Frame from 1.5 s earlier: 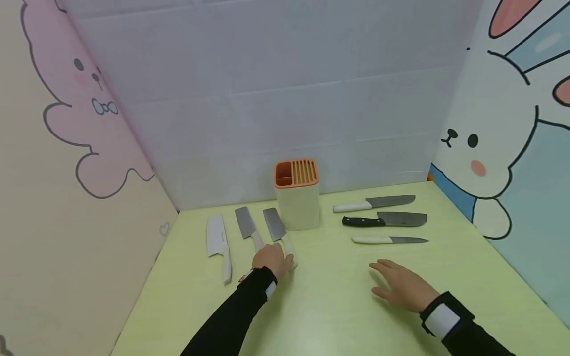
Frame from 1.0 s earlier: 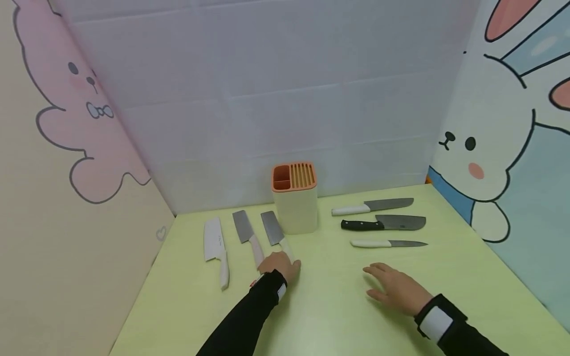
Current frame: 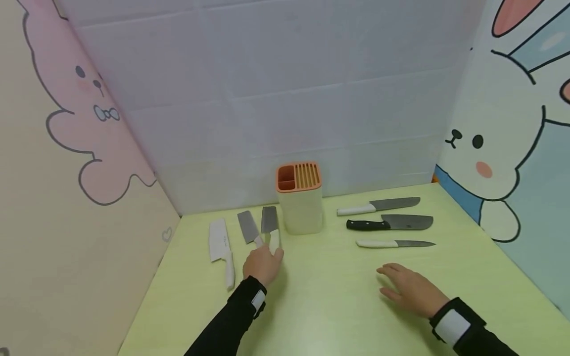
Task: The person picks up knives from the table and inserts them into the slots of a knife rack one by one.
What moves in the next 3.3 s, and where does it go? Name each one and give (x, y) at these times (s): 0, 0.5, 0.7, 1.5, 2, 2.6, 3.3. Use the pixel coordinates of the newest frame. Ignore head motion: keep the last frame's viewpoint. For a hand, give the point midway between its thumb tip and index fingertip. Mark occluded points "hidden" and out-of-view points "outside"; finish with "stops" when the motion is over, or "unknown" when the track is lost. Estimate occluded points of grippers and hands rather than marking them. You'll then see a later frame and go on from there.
small cleaver with cream handle: (273, 232) (251, 212) (262, 205) (334, 220) (345, 232) (356, 234) (357, 174)
left hand: (274, 257) (248, 246) (255, 244) (317, 260) (327, 266) (319, 241) (293, 188)
right hand: (377, 280) (375, 270) (374, 262) (340, 235) (341, 242) (353, 241) (351, 183)

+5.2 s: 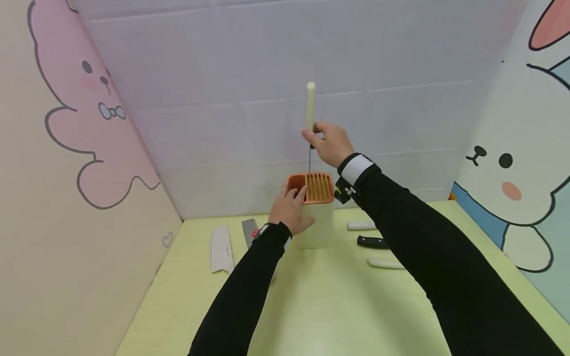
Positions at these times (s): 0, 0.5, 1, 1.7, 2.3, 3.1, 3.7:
small cleaver with cream handle: (310, 133) (306, 149) (306, 162) (307, 169) stops
right hand: (304, 134) (300, 150) (301, 165) (304, 179) (306, 176) stops

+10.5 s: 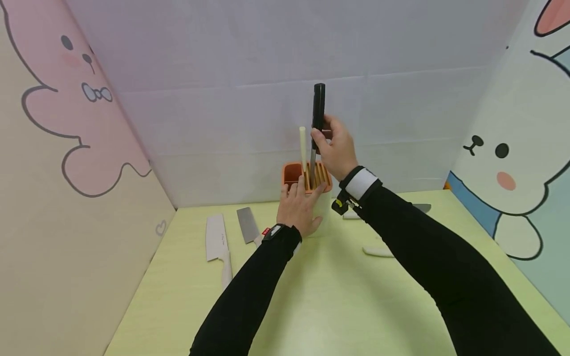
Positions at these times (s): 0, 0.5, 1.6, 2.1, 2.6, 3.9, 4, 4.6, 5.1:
black-handled knife: (316, 144) (313, 149) (310, 162) (310, 166) stops
right hand: (313, 124) (309, 129) (308, 148) (308, 155) (307, 160) (308, 169) (308, 169) (324, 164) (395, 216)

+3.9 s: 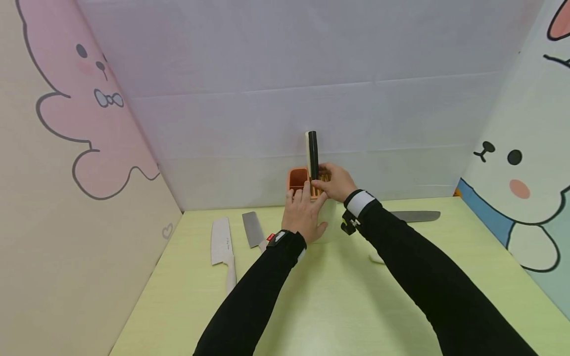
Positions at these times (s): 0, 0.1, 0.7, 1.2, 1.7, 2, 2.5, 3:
slim paring knife with white handle: (378, 259) (378, 259) (378, 259) (378, 259) (378, 259) (425, 250) (419, 254) (414, 255)
left hand: (326, 207) (326, 207) (327, 206) (327, 205) (327, 204) (327, 204) (327, 202) (314, 207)
right hand: (314, 174) (314, 174) (330, 169) (403, 223) (410, 261) (406, 262) stops

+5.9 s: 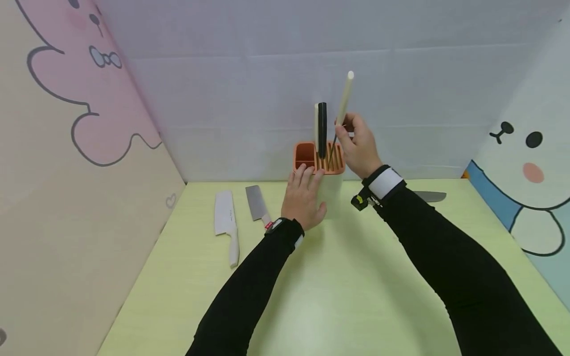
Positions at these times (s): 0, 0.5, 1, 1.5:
slim paring knife with white handle: (340, 121) (333, 134) (329, 145) (327, 153)
right hand: (336, 124) (329, 136) (325, 148) (325, 158)

